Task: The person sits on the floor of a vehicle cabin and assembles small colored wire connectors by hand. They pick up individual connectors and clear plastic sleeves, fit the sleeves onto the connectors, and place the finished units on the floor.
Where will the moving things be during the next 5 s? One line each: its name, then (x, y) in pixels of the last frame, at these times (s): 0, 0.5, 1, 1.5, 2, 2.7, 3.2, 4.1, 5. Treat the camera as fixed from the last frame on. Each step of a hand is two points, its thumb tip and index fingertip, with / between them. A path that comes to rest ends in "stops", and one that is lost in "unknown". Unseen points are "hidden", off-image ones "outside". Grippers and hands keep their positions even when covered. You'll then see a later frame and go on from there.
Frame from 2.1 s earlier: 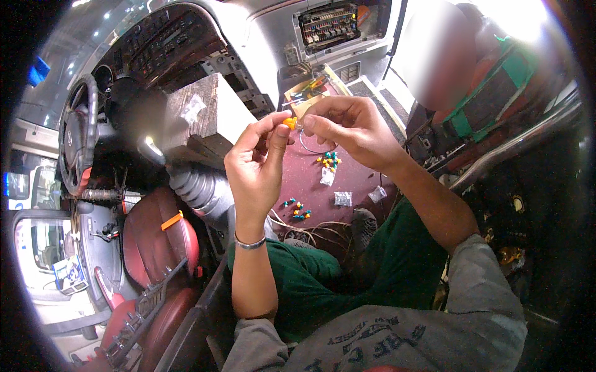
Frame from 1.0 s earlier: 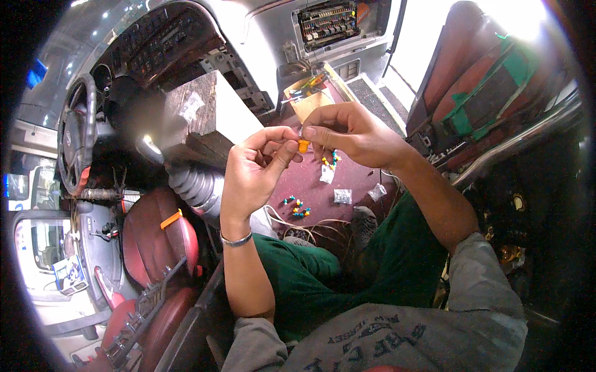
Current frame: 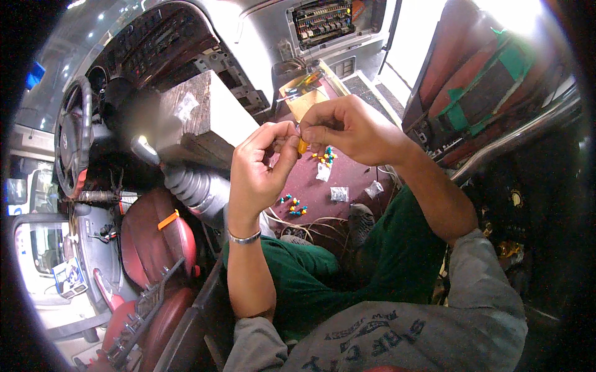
small orange connector: (303, 146) (294, 123) (287, 125) (316, 139) (331, 147) (323, 150) (323, 150) hidden hidden
small orange connector: hidden hidden hidden hidden hidden hidden (306, 208) (269, 103) (309, 136)
left hand: (294, 139)/(294, 134) (288, 127)/(283, 114) (285, 127)/(279, 114) (282, 157)/(275, 143) (280, 173)/(270, 159) (288, 171)/(279, 158) (288, 174)/(279, 160) (260, 114)/(259, 97) (300, 137)/(302, 126)
right hand: (303, 136)/(306, 138) (303, 112)/(302, 122) (301, 120)/(298, 126) (317, 105)/(319, 103) (342, 153)/(346, 154) (359, 190)/(357, 187) (309, 211)/(302, 207) (279, 110)/(277, 99) (314, 139)/(310, 129)

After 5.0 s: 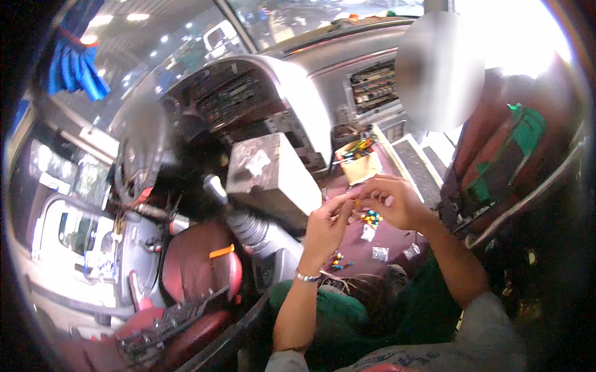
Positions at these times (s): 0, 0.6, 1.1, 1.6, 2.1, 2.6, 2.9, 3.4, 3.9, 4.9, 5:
small orange connector: (358, 203) hidden hidden (356, 206) (360, 204) (354, 203) (358, 192) (363, 186) (360, 195) (351, 199) (358, 195)
left hand: (351, 204)/(353, 194) (357, 207)/(357, 201) (352, 209)/(348, 200) (352, 209)/(351, 200) (351, 203)/(353, 196) (351, 198)/(350, 195) (336, 197)/(327, 184) (245, 253)/(185, 253) (269, 191)/(240, 165) (148, 329)/(103, 334) (203, 253)/(169, 245)
right hand: (361, 206)/(359, 198) (369, 209)/(367, 198) (361, 209)/(359, 199) (370, 211)/(368, 200) (365, 203)/(364, 193) (361, 202)/(360, 196) (365, 193)/(367, 187) (362, 191)/(365, 185) (359, 199)/(361, 192) (355, 201)/(357, 194) (361, 198)/(362, 190)

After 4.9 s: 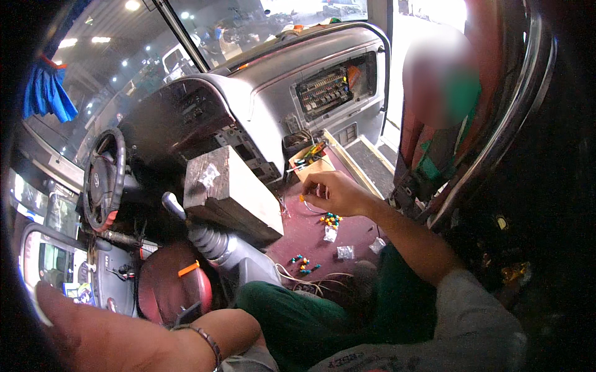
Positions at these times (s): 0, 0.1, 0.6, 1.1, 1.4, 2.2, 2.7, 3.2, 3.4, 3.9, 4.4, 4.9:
small orange connector: (302, 198) (308, 193) (306, 183) (301, 186) (299, 189) (296, 196) (299, 195) (264, 194) (246, 197) (236, 195) hidden hidden
left hand: (92, 274)/(58, 268) (147, 231)/(120, 221) (306, 195)/(301, 183) (299, 194)/(296, 187) (298, 197)/(293, 190) (289, 199)/(298, 189) (293, 198)/(310, 187) (259, 197)/(264, 191) (243, 196)/(245, 193) (232, 195)/(235, 194) (222, 193)/(229, 190) (243, 195)/(237, 184)
right hand: (306, 200)/(307, 193) (310, 196)/(312, 189) (312, 181)/(314, 177) (307, 192)/(307, 185) (307, 195)/(306, 188) (305, 193)/(303, 192) (306, 190)/(303, 188) (318, 165)/(317, 164) (308, 182)/(309, 176) (302, 206)/(299, 200) (305, 207)/(304, 200) (308, 247)/(308, 241)

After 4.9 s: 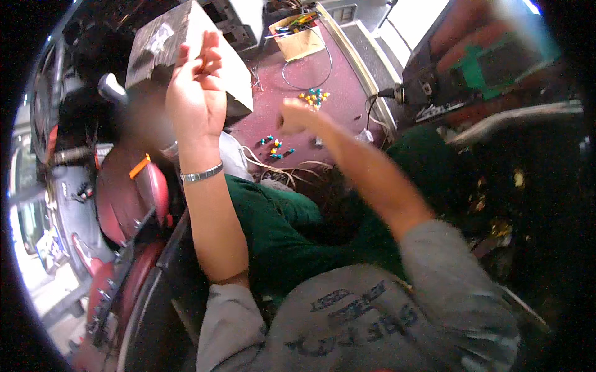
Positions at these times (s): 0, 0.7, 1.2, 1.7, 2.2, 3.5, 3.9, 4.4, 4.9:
small orange connector: hidden (207, 49) (270, 48) (269, 43) (285, 42) (289, 52) (292, 47) stops
left hand: (200, 55)/(194, 40) (192, 42)/(202, 30) (251, 37)/(255, 16) (263, 42)/(265, 11) (274, 47)/(274, 31) (286, 58)/(273, 34) (289, 52)/(273, 33) (283, 49)/(273, 35) (285, 53)/(270, 39)
right hand: (282, 129)/(281, 122) (281, 132)/(280, 128) (284, 51)/(281, 35) (280, 52)/(275, 46) (295, 48)/(295, 42) (298, 60)/(290, 46) (299, 52)/(297, 43) (300, 56)/(293, 42) (299, 55)/(288, 39)

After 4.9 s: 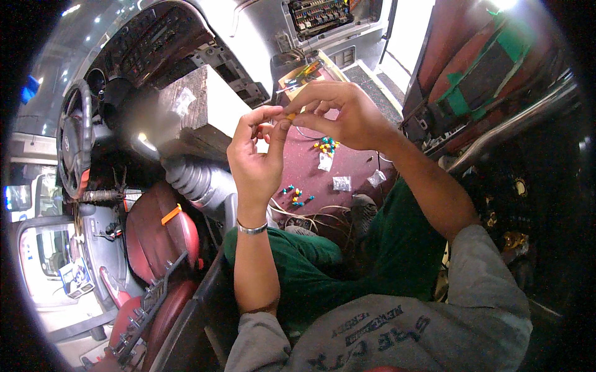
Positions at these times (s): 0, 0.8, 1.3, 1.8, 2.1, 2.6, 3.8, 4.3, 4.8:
small orange connector: (292, 116) (289, 122) (286, 122) (292, 124) (289, 122) (285, 130) (286, 117) stops
right hand: (299, 123)/(288, 109) (301, 129)/(291, 118) (298, 127)/(293, 115) (299, 131)/(293, 116) (301, 127)/(290, 117) (299, 131)/(292, 127) (295, 120)/(291, 109) (297, 117)/(289, 111) (295, 120)/(294, 109)

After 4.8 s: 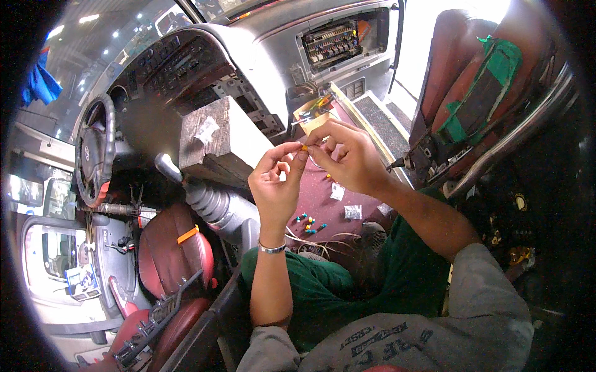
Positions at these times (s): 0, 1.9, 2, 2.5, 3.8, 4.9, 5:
small orange connector: (305, 148) (303, 163) (304, 161) (305, 159) (309, 152) (308, 149) (307, 147)
left hand: (304, 154)/(297, 147) (298, 163)/(298, 157) (298, 161)/(294, 156) (298, 161)/(272, 134) (304, 158)/(300, 149) stops

